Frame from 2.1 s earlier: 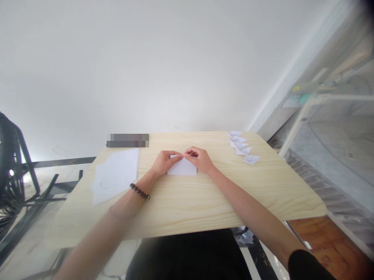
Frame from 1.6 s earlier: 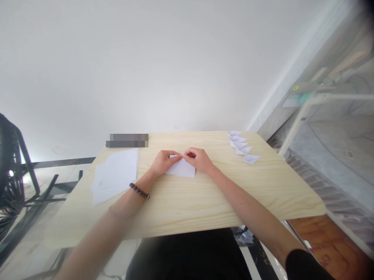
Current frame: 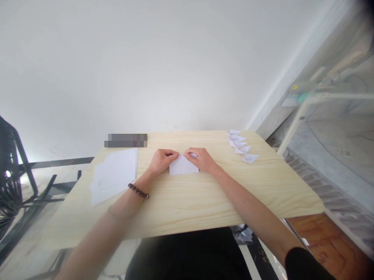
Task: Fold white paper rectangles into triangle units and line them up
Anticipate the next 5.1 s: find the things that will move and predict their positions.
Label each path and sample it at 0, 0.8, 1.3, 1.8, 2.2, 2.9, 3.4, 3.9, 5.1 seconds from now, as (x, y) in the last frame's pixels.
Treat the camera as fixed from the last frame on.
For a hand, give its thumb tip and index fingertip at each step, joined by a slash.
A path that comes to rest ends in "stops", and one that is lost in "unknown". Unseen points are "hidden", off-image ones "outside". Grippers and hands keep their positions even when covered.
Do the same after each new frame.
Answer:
right hand: (186, 155)/(184, 158) (188, 156)/(186, 159) (197, 154)/(194, 158) (193, 153)/(193, 156) (194, 153)/(193, 156) (193, 153)/(191, 156) (190, 155)/(189, 157) (188, 159)/(186, 161) (195, 154)/(194, 157)

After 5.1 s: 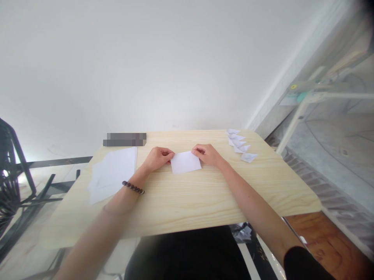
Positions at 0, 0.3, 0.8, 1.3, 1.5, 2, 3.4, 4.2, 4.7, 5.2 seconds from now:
left hand: (175, 155)/(175, 159) (174, 154)/(176, 158) (175, 155)/(175, 159) (174, 155)/(174, 159) (173, 156)/(174, 159) (178, 155)/(178, 160) (176, 157)/(179, 153) stops
right hand: (194, 153)/(193, 156) (194, 153)/(193, 157) (191, 153)/(190, 156) (194, 153)/(193, 157) (197, 152)/(196, 155) (192, 155)/(191, 158) (190, 157)/(182, 153) (190, 159)/(182, 156) stops

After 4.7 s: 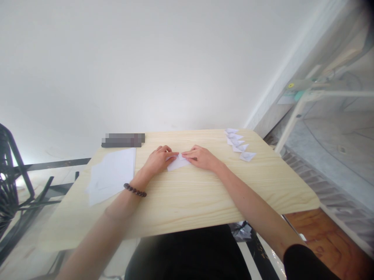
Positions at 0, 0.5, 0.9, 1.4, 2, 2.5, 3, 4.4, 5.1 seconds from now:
white folded paper sheet: (179, 161) (179, 161) (180, 161) (181, 161) (180, 167) (179, 170) stops
left hand: (175, 158)/(179, 154) (176, 158)/(179, 155) (177, 158)/(179, 156) (179, 156)/(178, 154) (179, 157)/(179, 159) (180, 159)/(181, 161) (180, 159)/(181, 162) (179, 157)/(175, 165) (180, 160)/(182, 162)
right hand: (188, 159)/(181, 156) (188, 158)/(182, 157) (188, 156)/(183, 157) (192, 156)/(193, 160) (186, 157)/(184, 159) (184, 161)/(183, 163) (186, 161)/(186, 163) (185, 159)/(190, 164) (185, 160)/(184, 162)

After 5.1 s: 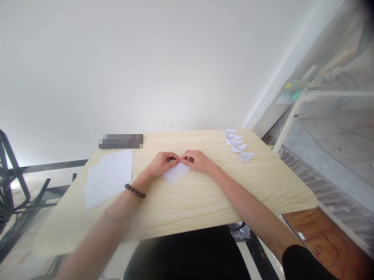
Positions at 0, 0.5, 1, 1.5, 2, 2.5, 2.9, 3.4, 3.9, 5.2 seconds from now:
white folded paper sheet: (175, 170) (177, 166) (177, 166) (177, 165) (174, 162) (169, 164) stops
left hand: (179, 161)/(180, 162) (176, 156)/(177, 160) (176, 157)/(177, 160) (175, 156)/(176, 158) (173, 153)/(175, 153) (169, 155)/(170, 158) (146, 146)/(149, 141) (123, 153)/(124, 141) (123, 152)/(125, 143) (172, 154)/(172, 157)

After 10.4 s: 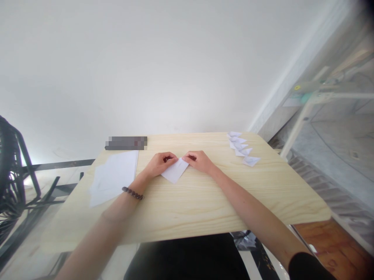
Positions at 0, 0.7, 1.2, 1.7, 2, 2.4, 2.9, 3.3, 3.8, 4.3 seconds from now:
white folded paper sheet: (175, 169) (174, 172) (174, 171) (175, 170) (176, 169) (180, 165) (180, 165) (181, 162) stops
right hand: (185, 159)/(185, 163) (185, 162)/(182, 164) (186, 161)/(184, 163) (187, 160)/(185, 163) (188, 158)/(186, 161) (191, 153)/(189, 157) (189, 153)/(188, 157) (191, 151)/(190, 155) (191, 152)/(190, 155) (191, 153)/(189, 148)

